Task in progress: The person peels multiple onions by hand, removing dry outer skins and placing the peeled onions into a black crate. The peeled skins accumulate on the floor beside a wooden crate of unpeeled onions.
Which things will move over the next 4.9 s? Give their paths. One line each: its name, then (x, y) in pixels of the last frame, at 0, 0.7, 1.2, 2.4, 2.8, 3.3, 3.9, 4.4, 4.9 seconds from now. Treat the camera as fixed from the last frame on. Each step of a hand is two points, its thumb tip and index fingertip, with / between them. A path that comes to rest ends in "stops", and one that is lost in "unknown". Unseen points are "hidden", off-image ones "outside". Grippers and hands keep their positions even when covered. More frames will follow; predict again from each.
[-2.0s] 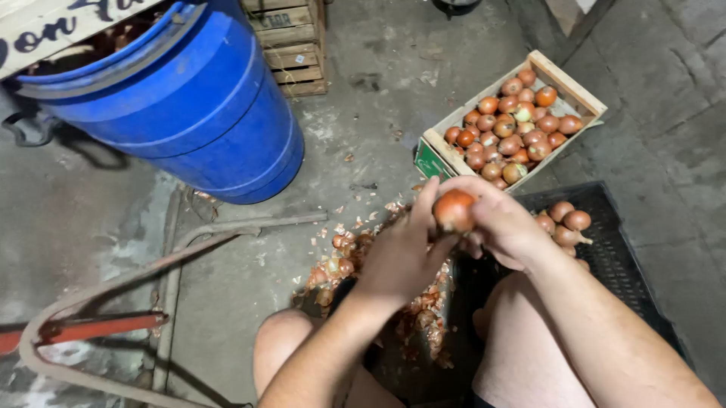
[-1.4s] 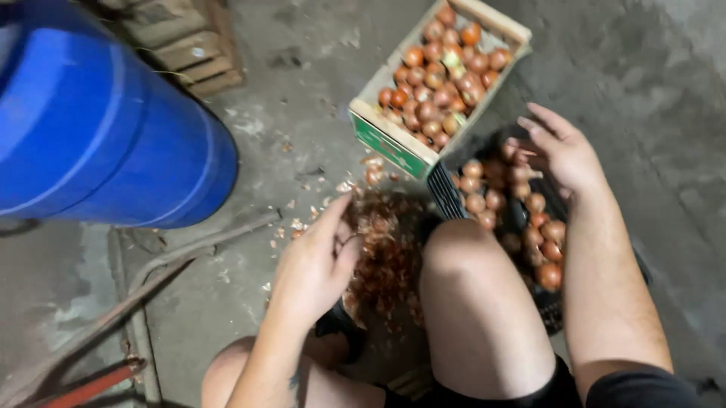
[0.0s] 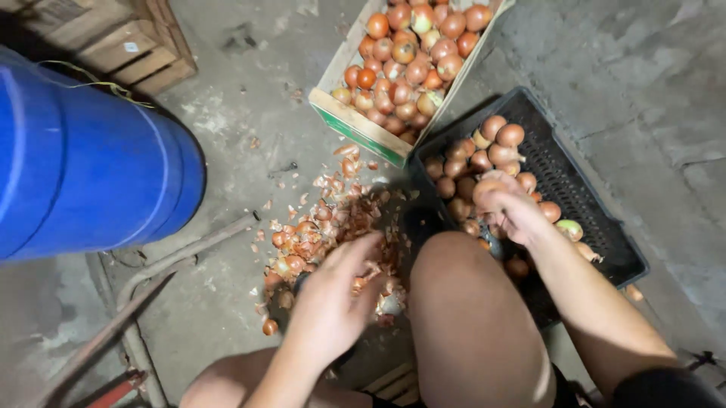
large round brown onion: (490, 195) (337, 216) (322, 224) (346, 219) (353, 213) (356, 221) (361, 230) (372, 235) (374, 239)
left hand: (381, 281)/(379, 236) (336, 344)/(287, 257) (212, 295)/(276, 267) (273, 319)/(249, 294) (264, 290)/(269, 289) (267, 305)/(262, 308) (248, 313)/(241, 319) (254, 359)/(253, 320) (251, 355)/(248, 340)
right hand: (481, 202)/(484, 185) (286, 262)/(288, 253) (273, 345)/(241, 241) (289, 331)/(262, 259) (295, 328)/(254, 259) (303, 334)/(255, 255) (323, 328)/(283, 260) (338, 337)/(285, 276) (338, 343)/(282, 282)

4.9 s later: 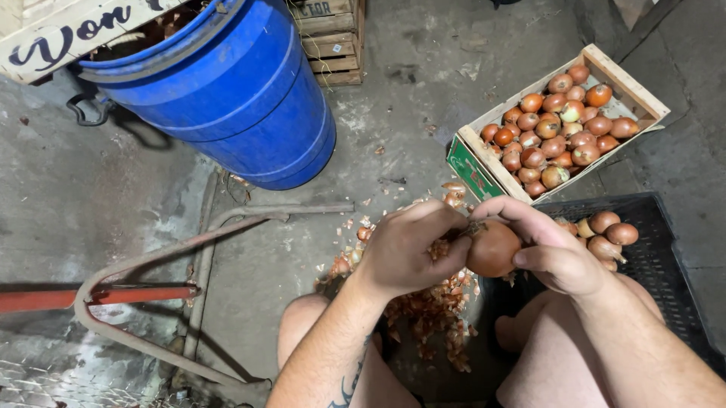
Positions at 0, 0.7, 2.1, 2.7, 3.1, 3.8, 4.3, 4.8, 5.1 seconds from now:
large round brown onion: (492, 248) (498, 250) hidden hidden (598, 101) stops
golden yellow onion: hidden hidden hidden hidden (561, 250) (522, 225) (486, 209) (480, 230) (487, 224)
left hand: (459, 241)/(466, 228) (453, 208)/(456, 181) (458, 227)/(461, 222) (474, 220)/(478, 215) (489, 229)/(497, 224) (562, 261)/(534, 195) (505, 223)/(491, 185) (465, 208)/(467, 211) (463, 204)/(467, 210)
right hand: (518, 267)/(476, 215) (512, 249)/(474, 229) (586, 291)/(585, 285) (544, 237)/(554, 231) (558, 249)/(562, 243) (528, 177)/(528, 210) (515, 209)/(492, 171) (490, 234)/(488, 184) (508, 221)/(494, 179)

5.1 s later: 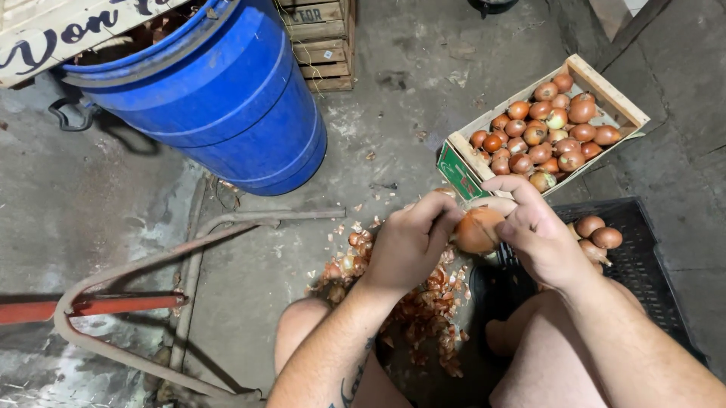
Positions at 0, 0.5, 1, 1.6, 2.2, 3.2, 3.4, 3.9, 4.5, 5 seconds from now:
golden yellow onion: (479, 230) (487, 218) (478, 212) (472, 218) (472, 219) (455, 228) (464, 232) (478, 242) (470, 223) (474, 219)
left hand: (456, 211)/(460, 216) (472, 230)/(465, 227) (465, 223)/(460, 206) (463, 212)/(462, 198) (453, 206)/(466, 196) (476, 251)/(465, 210) (486, 255)/(471, 207) (471, 232)/(491, 207) (460, 220)/(453, 211) (451, 209)/(446, 185)
right hand: (499, 227)/(485, 186) (513, 213)/(489, 175) (508, 206)/(481, 181) (495, 219)/(464, 187) (502, 213)/(478, 186) (485, 216)/(458, 195) (477, 220)/(456, 215) (484, 227)/(469, 223) (482, 220)/(464, 212) (487, 219)/(472, 196)

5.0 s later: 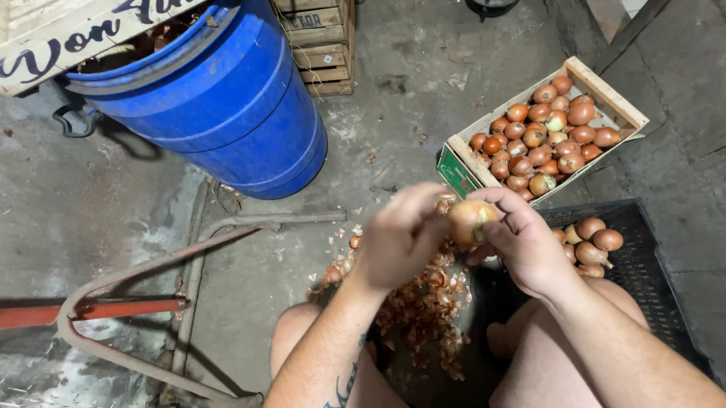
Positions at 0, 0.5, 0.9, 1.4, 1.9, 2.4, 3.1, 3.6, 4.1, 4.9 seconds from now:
golden yellow onion: (472, 223) (478, 224) (480, 222) (476, 225) (478, 227) (477, 226) (505, 228) (591, 228) hidden hidden
left hand: (448, 214)/(444, 190) (471, 231)/(469, 213) (466, 231)/(459, 219) (436, 210)/(434, 212) (468, 227)/(475, 212) (469, 226)/(469, 215) (462, 216)/(467, 216) (453, 221)/(454, 204) (322, 208)/(323, 200) (280, 286)/(279, 282)
right hand: (485, 223)/(470, 201) (477, 235)/(472, 203) (482, 229)/(477, 198) (486, 224)/(477, 197) (477, 241)/(475, 202) (475, 240)/(473, 205) (490, 237)/(487, 207) (615, 221)/(603, 216) (620, 271)/(601, 265) (551, 301)/(542, 297)

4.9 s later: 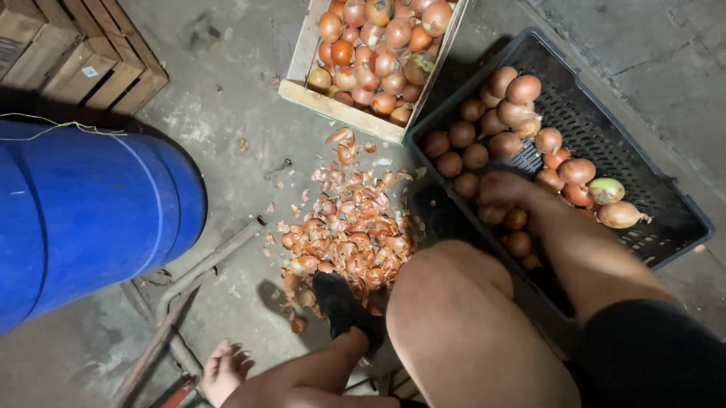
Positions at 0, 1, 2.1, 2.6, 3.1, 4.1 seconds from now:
smooth copper onion: hidden (166, 335) (201, 396) (205, 404) (173, 391) hidden
left hand: (228, 350)/(226, 346) (162, 357)/(174, 305) outside outside outside/(152, 364) (245, 362)/(241, 332)
right hand: (489, 201)/(479, 198) (181, 336)/(146, 304) (252, 391)/(183, 331) (254, 407)/(179, 348) (240, 407)/(141, 376) (496, 100)/(512, 51)

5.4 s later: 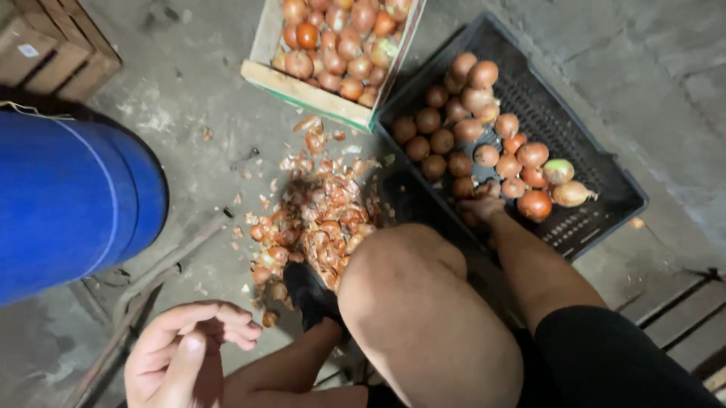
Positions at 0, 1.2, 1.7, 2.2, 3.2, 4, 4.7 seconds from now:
large orange onion with split skin: hidden (242, 272) (251, 284) (216, 311) (188, 329) (227, 300) (237, 305)
small orange onion: hidden (117, 325) (216, 350) (194, 364) (148, 394) (202, 360) (220, 357)
left hand: (199, 336)/(216, 308) (72, 311)/(61, 314) (265, 351)/(191, 280) (193, 359)/(160, 342) (178, 378)/(153, 369) (241, 370)/(165, 277) (255, 370)/(197, 272)
right hand: (459, 203)/(486, 180) (175, 209)/(181, 254) (238, 225)/(201, 221) (208, 286)/(211, 240) (207, 315)/(191, 257) (243, 281)/(203, 231) (223, 251)/(196, 251)

